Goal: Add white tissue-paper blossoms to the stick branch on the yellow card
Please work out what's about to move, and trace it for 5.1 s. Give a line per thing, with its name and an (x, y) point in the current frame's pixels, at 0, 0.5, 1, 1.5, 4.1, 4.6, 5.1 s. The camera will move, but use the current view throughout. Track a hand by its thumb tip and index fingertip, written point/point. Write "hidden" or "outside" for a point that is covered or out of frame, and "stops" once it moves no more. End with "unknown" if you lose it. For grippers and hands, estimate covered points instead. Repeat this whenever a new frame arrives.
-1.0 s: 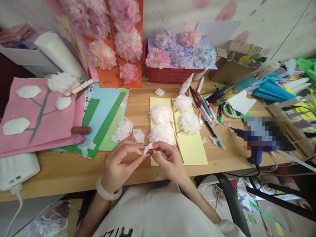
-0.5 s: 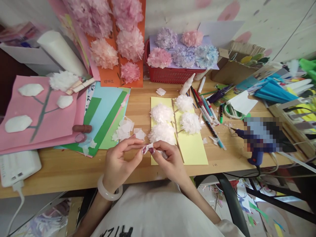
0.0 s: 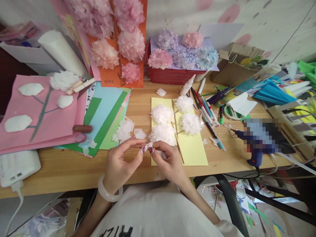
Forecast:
small stack of white tissue-paper squares: (148, 146) (148, 146) (148, 145) (147, 143) (156, 153) (157, 151) (156, 148)
left hand: (140, 150)/(144, 143) (141, 149)/(145, 142) (141, 148)/(147, 146) (138, 143)/(138, 141) (159, 153)/(157, 144) (159, 153)/(155, 145) (156, 149)/(155, 143)

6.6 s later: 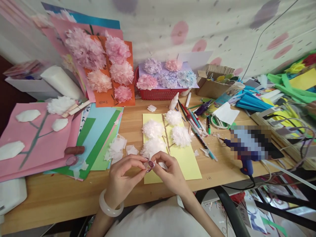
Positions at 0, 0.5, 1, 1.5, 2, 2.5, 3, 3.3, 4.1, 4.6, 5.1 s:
small stack of white tissue-paper squares: (148, 165) (149, 164) (149, 162) (145, 156) (141, 157) stops
left hand: (145, 166)/(145, 172) (145, 166)/(145, 170) (145, 165)/(143, 160) (140, 159)/(142, 157) (136, 158)/(139, 157) (134, 161)/(137, 159) (133, 158)/(132, 157) (137, 157)/(138, 158) (135, 156)/(135, 161) (133, 156)/(133, 159) (142, 163)/(144, 162)
right hand: (150, 162)/(151, 166) (152, 162)/(150, 166) (151, 161)/(150, 166) (147, 162)/(143, 164) (148, 159)/(143, 162) (143, 159)/(138, 162) (144, 159)/(138, 161) (144, 159)/(140, 164) (141, 162)/(143, 167) (140, 161)/(141, 169) (144, 157)/(147, 168)

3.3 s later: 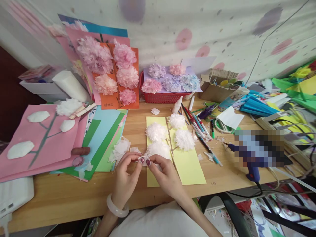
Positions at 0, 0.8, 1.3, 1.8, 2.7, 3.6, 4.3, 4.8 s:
white tissue-paper square: hidden hidden hidden hidden (138, 161) (123, 153) (121, 153) hidden
left hand: (141, 159)/(142, 160) (140, 158)/(139, 163) (138, 158)/(137, 161) (146, 165)/(148, 164) (143, 162)/(143, 172) (126, 156)/(126, 164) (146, 162)/(144, 164) (140, 167)/(137, 171)
right hand: (148, 161)/(144, 166) (145, 165)/(147, 170) (144, 163)/(145, 171) (148, 159)/(151, 171) (148, 161)/(151, 172) (153, 155)/(157, 168) (149, 163)/(155, 175) (152, 167)/(157, 175)

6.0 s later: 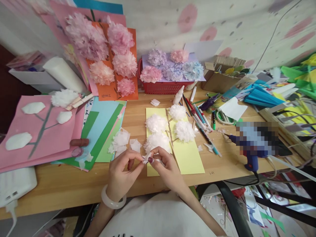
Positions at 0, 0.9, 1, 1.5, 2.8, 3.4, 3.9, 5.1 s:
small stack of white tissue-paper squares: (147, 159) (141, 155) (141, 155) (136, 155) (170, 146) (207, 166) (209, 155) (190, 151)
white tissue-paper square: hidden (136, 149) (135, 149) (118, 144) hidden hidden hidden hidden
left hand: (141, 160)/(141, 162) (134, 151)/(135, 152) (134, 150)/(134, 152) (116, 147)/(117, 149) (170, 163)/(171, 169) (170, 133)/(170, 143) (189, 155)/(187, 167) (167, 147)/(166, 148)
right hand: (149, 158)/(150, 160) (147, 156)/(146, 159) (147, 156)/(146, 159) (142, 155)/(142, 159) (164, 146)/(164, 144) (204, 175)/(190, 171) (206, 140)/(197, 134) (176, 146)/(175, 149)

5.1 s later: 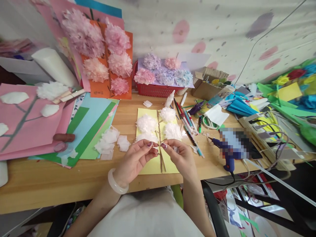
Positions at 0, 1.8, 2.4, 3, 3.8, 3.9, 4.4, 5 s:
small stack of white tissue-paper squares: (175, 149) hidden (158, 153) (140, 143) (142, 149) (143, 148) (145, 149) (143, 155)
left hand: (153, 144)/(152, 145) (134, 139)/(142, 134) (145, 150)/(147, 142) (138, 141)/(136, 142) (141, 146)/(138, 147) (141, 146)/(138, 148) (144, 150)/(138, 151) (143, 153)/(133, 152)
right hand: (162, 144)/(161, 147) (232, 167)/(232, 169) (173, 132)/(152, 132) (140, 147)/(141, 147) (146, 144)/(147, 148) (147, 145)/(148, 150) (150, 146)/(149, 146) (145, 155)/(147, 162)

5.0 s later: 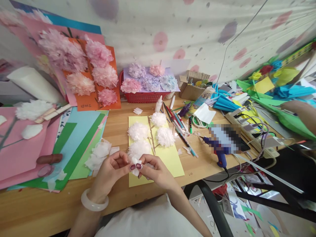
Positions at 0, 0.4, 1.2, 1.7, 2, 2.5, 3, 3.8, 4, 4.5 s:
small stack of white tissue-paper squares: (136, 166) (138, 158) (141, 161) (141, 163) (141, 163) (141, 163) (136, 159) (114, 157) (113, 162) (118, 163)
white tissue-paper square: hidden hidden hidden hidden hidden hidden hidden (107, 154) (108, 153) (98, 151)
left hand: (136, 164)/(126, 164) (137, 166)/(136, 154) (137, 164)/(133, 167) (142, 167)/(135, 170) (136, 163)/(141, 160) (135, 165)/(141, 160) (130, 159)/(131, 153) (101, 154)/(99, 151) (104, 154)/(103, 153) (92, 155)/(92, 147)
right hand: (136, 167)/(140, 172) (140, 158)/(141, 166) (145, 160)/(142, 172) (145, 162)/(145, 174) (146, 162)/(144, 173) (145, 162)/(141, 172) (140, 162)/(139, 173) (122, 161)/(121, 154) (115, 165)/(115, 165) (120, 162)/(125, 170)

